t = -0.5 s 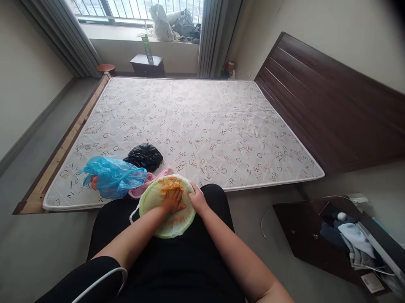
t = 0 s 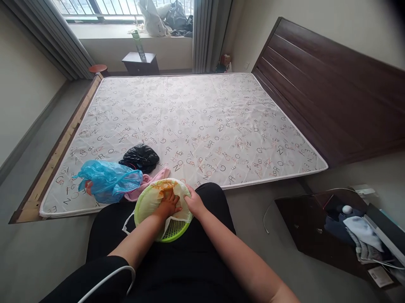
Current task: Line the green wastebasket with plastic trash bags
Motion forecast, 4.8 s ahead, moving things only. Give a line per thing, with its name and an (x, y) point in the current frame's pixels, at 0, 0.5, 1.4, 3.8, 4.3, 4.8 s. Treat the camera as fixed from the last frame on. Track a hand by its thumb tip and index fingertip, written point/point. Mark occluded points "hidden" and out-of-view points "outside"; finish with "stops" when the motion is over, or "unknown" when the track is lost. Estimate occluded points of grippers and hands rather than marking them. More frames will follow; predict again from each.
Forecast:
green plastic wastebasket: (164, 212) (165, 209) (167, 198) (166, 192) stops
white plastic bag with orange print: (161, 202) (163, 198) (169, 189) (168, 188) (169, 182) (168, 180)
crumpled black plastic bag: (140, 158) (140, 158) (140, 158) hidden (171, 189) (165, 185)
left hand: (181, 208)/(180, 197) (185, 202)/(184, 200) (172, 216)/(173, 218) unknown
right hand: (185, 196)/(184, 184) (187, 191)/(186, 181) (190, 185)/(192, 175) (213, 204)/(209, 198) (196, 183)/(198, 178) (205, 170)/(207, 169)

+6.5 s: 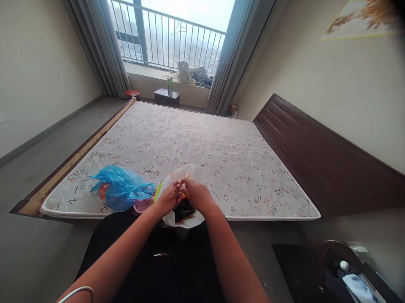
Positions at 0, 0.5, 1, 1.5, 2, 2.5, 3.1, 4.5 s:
white plastic bag with orange print: (182, 198) (182, 194) (182, 187) (186, 189) (191, 201) (190, 209) (184, 196) (179, 198)
crumpled black plastic bag: (184, 210) (190, 203) hidden hidden hidden hidden hidden hidden
left hand: (181, 184)/(183, 190) (185, 209)/(188, 211) (152, 181)/(150, 178) (189, 194)/(192, 183) (192, 197)/(191, 201) (193, 198)/(191, 204) (182, 187)/(180, 190) (176, 203)/(183, 202)
right hand: (183, 188)/(180, 185) (186, 185)/(183, 183) (227, 171)/(229, 170) (188, 188)/(184, 185) (183, 190)/(182, 188) (187, 184)/(187, 177) (178, 205)/(174, 204) (181, 199)/(179, 197)

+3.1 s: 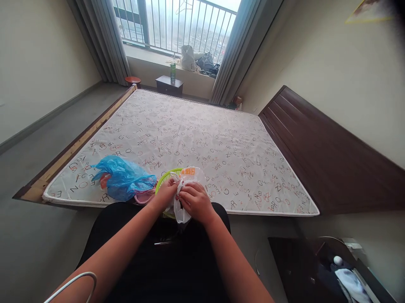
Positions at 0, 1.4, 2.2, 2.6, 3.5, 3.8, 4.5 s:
green plastic wastebasket: (171, 187) (171, 187) (171, 187) (182, 195) stops
white plastic bag with orange print: (186, 190) (180, 192) (184, 190) (192, 185) (207, 159) (200, 172) (184, 146)
left hand: (184, 181)/(182, 184) (178, 197)/(185, 195) (182, 194)/(183, 193) (173, 189)/(172, 192) (169, 198)/(173, 196) (169, 199)/(173, 197) (173, 199)/(178, 199)
right hand: (180, 198)/(176, 198) (183, 192)/(181, 191) (190, 185)/(189, 189) (220, 181)/(218, 186) (220, 165)/(218, 168) (208, 187)/(207, 190) (179, 158)/(177, 159)

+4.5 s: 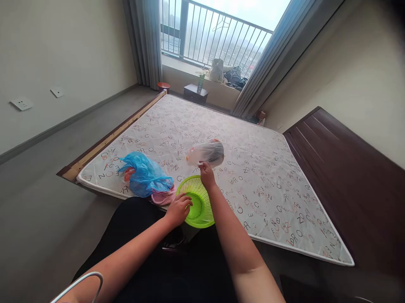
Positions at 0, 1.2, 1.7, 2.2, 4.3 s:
white plastic bag with orange print: (206, 154) (185, 164) stops
pink cloth: (164, 197) (167, 163) (194, 192) (191, 193) (201, 207)
left hand: (189, 206)/(193, 206) (165, 144)/(164, 146) (199, 205)/(201, 204) (184, 182)/(183, 178) (179, 193)/(181, 197)
right hand: (201, 166)/(198, 166) (227, 234)/(224, 230) (233, 238)/(228, 233) (210, 214)/(209, 207) (211, 204)/(208, 198)

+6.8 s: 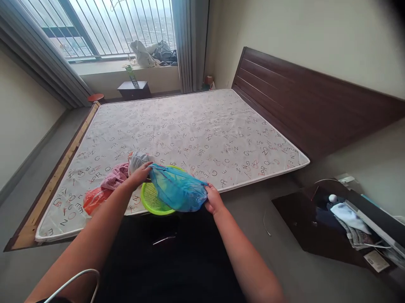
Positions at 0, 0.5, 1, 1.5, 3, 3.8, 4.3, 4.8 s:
blue plastic trash bag: (179, 189) (169, 189) (168, 201) (167, 202) (164, 197) (169, 196) (171, 191) (172, 196)
left hand: (153, 167)/(155, 165) (150, 191)/(150, 188) (136, 203)/(137, 202) (142, 189)/(144, 189) (139, 196)/(143, 195) (151, 190)/(152, 192) (165, 210)/(171, 204) (163, 205)/(163, 198)
right hand: (202, 184)/(202, 183) (188, 184)/(188, 184) (190, 183)/(192, 179) (183, 177)/(182, 174) (156, 233)/(156, 208) (170, 203)/(170, 205) (160, 183)/(155, 188) (158, 195)/(154, 198)

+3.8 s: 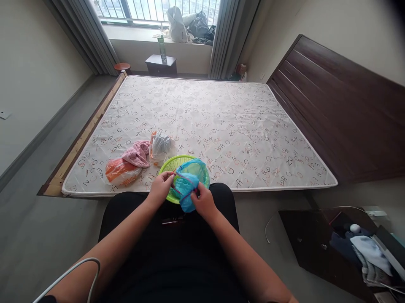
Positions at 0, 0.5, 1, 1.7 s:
blue plastic trash bag: (189, 183) (193, 179) (192, 184) (178, 180)
left hand: (177, 174)/(176, 176) (189, 197)/(194, 192) (186, 191)/(185, 184) (151, 181)/(150, 178)
right hand: (192, 191)/(192, 193) (185, 169)/(179, 173) (186, 181)/(181, 183) (206, 181)/(210, 169)

